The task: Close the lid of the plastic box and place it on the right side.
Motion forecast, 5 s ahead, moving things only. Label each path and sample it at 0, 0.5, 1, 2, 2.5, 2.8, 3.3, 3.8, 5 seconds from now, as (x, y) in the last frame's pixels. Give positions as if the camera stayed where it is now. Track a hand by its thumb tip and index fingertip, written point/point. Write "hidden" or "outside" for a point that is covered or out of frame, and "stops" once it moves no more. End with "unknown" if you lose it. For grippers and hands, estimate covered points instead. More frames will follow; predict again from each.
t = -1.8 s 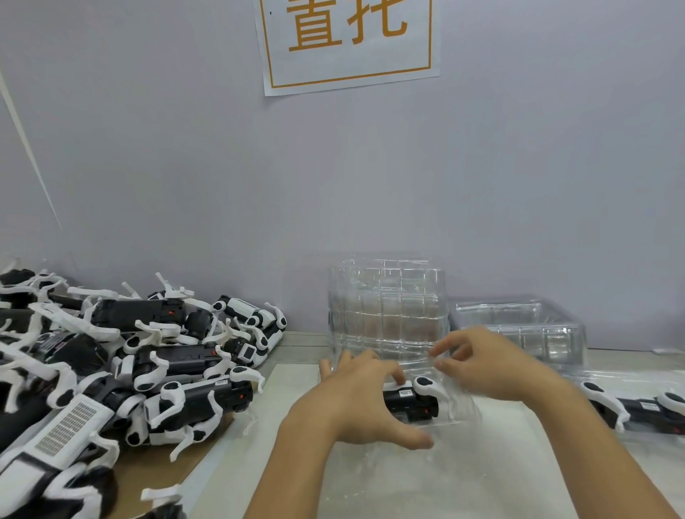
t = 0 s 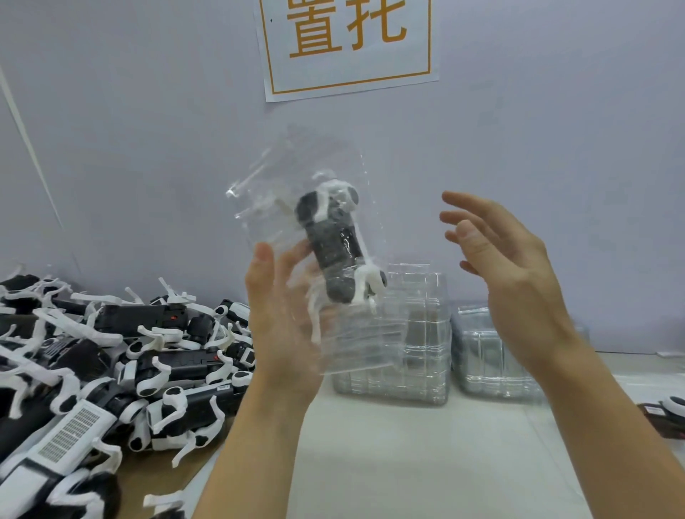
clear plastic clamshell box: (319, 251) (330, 266) (340, 279) (402, 299) (415, 313) (397, 325) (414, 359) (488, 313) (634, 310)
black-and-white robot dog toy: (336, 244) (346, 257) (356, 270) (394, 295) (411, 296) (398, 309) (418, 348) (489, 313) (651, 308)
right hand: (465, 226)/(441, 193) (408, 266)/(394, 219) (415, 268)/(412, 239) (423, 279)/(418, 260) (457, 272)/(456, 247) (437, 281)/(450, 251) (397, 455)/(380, 271) (473, 373)/(442, 245) (674, 346)/(635, 277)

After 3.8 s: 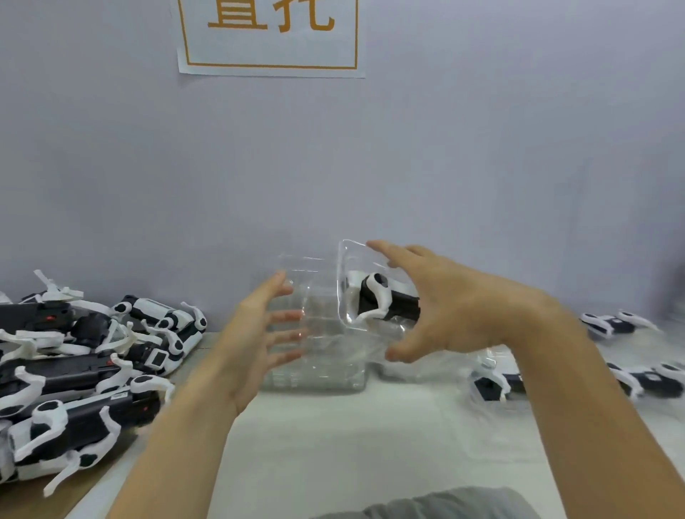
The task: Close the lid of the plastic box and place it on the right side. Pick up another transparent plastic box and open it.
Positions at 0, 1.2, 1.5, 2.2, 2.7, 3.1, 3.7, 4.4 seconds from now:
clear plastic clamshell box: (391, 302) (518, 297) (524, 321) (506, 332) (525, 328) stops
black-and-white robot dog toy: (396, 302) (529, 295) (528, 322) (496, 326) (529, 325) stops
clear plastic clamshell box: hidden hidden hidden (315, 281) (315, 281) (309, 276) (301, 251) (312, 312)
left hand: (287, 273)/(303, 290) (320, 332)/(332, 309) (324, 334)/(338, 312) (311, 332)/(329, 317) (282, 330)/(300, 317) (270, 323)/(285, 310) (214, 286)/(228, 279) (263, 287)/(257, 265)
right hand: (385, 359)/(361, 238) (544, 325)/(520, 270) (554, 350)/(514, 296) (493, 336)/(474, 311) (329, 275)/(334, 246) (323, 279)/(319, 272) (326, 284)/(321, 264) (365, 261)/(365, 233)

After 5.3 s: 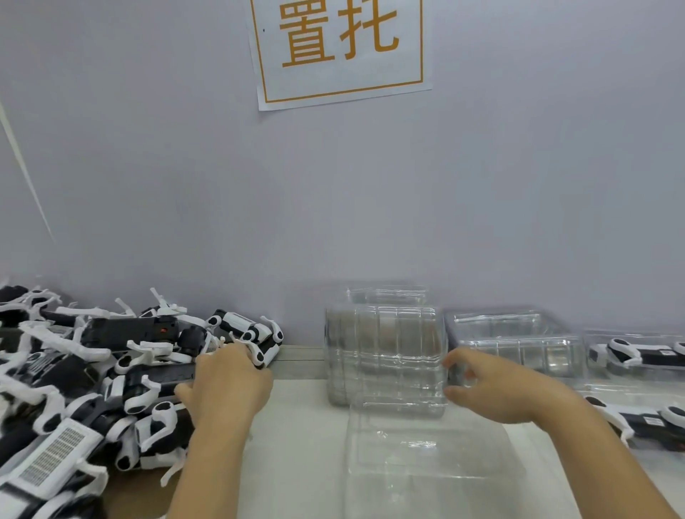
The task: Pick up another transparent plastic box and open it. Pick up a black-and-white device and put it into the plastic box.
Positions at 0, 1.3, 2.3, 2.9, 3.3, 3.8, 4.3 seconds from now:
black-and-white robot dog toy: (177, 426) (298, 309) (382, 315) (365, 322) (379, 330) (441, 340) (390, 364)
left hand: (256, 365)/(258, 367) (267, 273)/(277, 263) (348, 279)/(348, 264) (326, 298)/(333, 292) (358, 301)/(360, 294) (368, 380)/(379, 375) (358, 401)/(371, 394)
right hand: (439, 384)/(436, 358) (350, 335)/(334, 356) (413, 311)/(375, 314) (410, 305)/(392, 303) (368, 349)/(361, 306) (429, 360)/(429, 348) (383, 388)/(378, 359)

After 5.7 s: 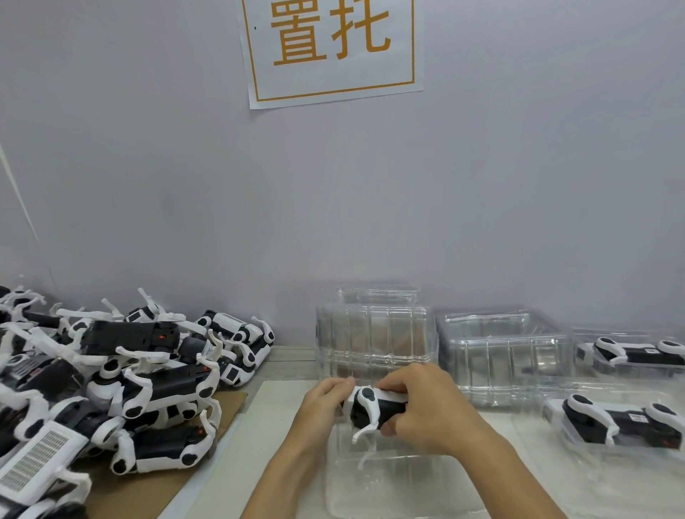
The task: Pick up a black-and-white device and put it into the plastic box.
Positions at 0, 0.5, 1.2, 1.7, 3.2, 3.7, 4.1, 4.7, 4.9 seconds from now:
black-and-white robot dog toy: (387, 409) (389, 410) (388, 411) (387, 413) (387, 427) (377, 433) (378, 432) (396, 428) (396, 427)
left hand: (352, 382)/(360, 395) (351, 388)/(360, 393) (352, 391)/(357, 392) (354, 393)/(356, 390) (347, 419)/(354, 394) (343, 421)/(355, 396) (343, 420)/(354, 395) (352, 421)/(354, 395) (346, 419)/(353, 393)
right hand: (384, 426)/(374, 406) (383, 427)/(380, 417) (378, 429)/(373, 416) (376, 427)/(378, 414) (380, 422)/(363, 406) (340, 434)/(341, 410) (338, 444)/(338, 412) (390, 407)/(384, 397) (407, 406)/(410, 404)

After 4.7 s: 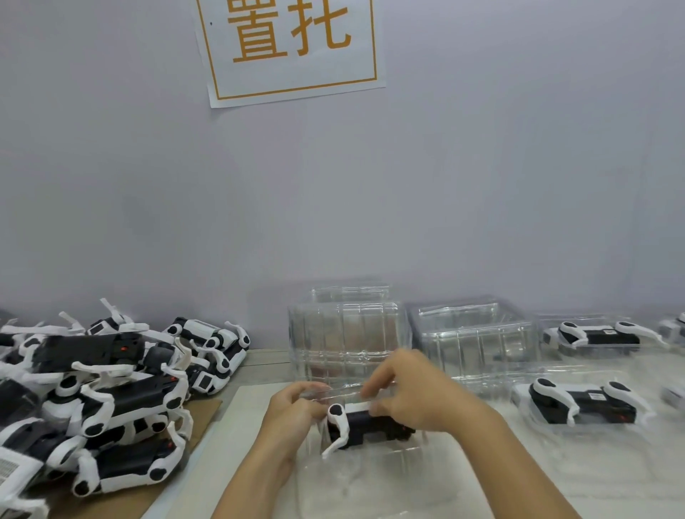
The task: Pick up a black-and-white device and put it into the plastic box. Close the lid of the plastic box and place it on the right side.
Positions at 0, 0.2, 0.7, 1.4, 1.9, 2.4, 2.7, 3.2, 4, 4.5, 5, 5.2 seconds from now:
clear plastic clamshell box: (375, 447) (376, 447) (376, 448) (372, 451) (371, 448) (380, 443) (381, 439) (382, 440) (384, 440) (381, 438) (383, 428) (394, 397)
black-and-white robot dog toy: (370, 424) (370, 423) (369, 425) (353, 428) (353, 425) (376, 423) (382, 420) (385, 423) (392, 427) (378, 424) (379, 412) (393, 383)
left hand: (327, 421)/(329, 394) (322, 419)/(328, 393) (319, 421)/(328, 394) (324, 392)/(332, 391) (316, 407)/(330, 391) (329, 380)/(348, 377) (404, 417)/(395, 382) (427, 441)/(405, 408) (429, 463)/(411, 380) (391, 483)/(377, 408) (392, 459)/(386, 377) (411, 435)/(396, 344)
right hand: (363, 404)/(357, 394) (381, 402)/(384, 399) (382, 408)/(385, 406) (318, 424)/(313, 403) (317, 424)/(312, 404) (383, 369)/(368, 370) (389, 367)/(372, 371) (391, 366)/(374, 369) (392, 359)/(376, 359) (389, 359)/(373, 360) (402, 336)/(385, 338) (419, 305)/(403, 306)

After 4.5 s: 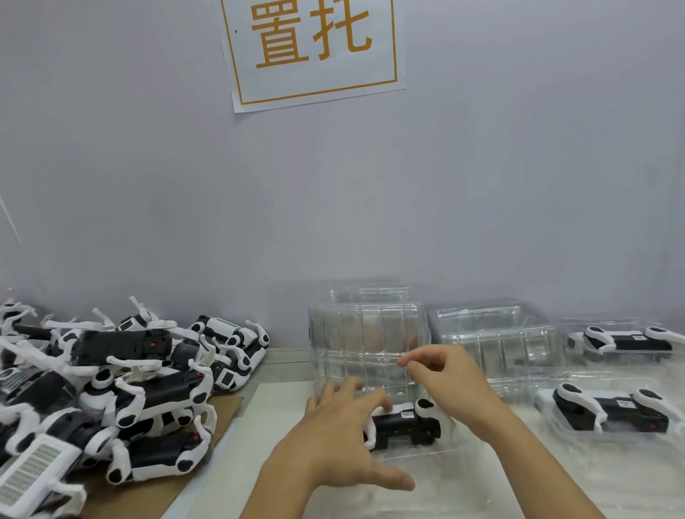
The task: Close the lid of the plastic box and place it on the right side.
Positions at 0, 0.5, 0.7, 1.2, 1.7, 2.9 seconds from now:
clear plastic clamshell box: (401, 439) (404, 428) (415, 398) (381, 328) (383, 329) (312, 305)
black-and-white robot dog toy: (398, 425) (400, 412) (414, 384) (377, 308) (375, 313) (329, 294)
left hand: (412, 483)/(397, 409) (414, 459)/(406, 378) (434, 437)/(417, 346) (390, 391)/(375, 310) (389, 385)/(372, 317) (267, 311)/(357, 314)
right hand: (408, 361)/(393, 361) (422, 337)/(405, 339) (440, 307)/(424, 307) (415, 304)/(422, 249) (408, 307)/(419, 253) (459, 259)/(429, 258)

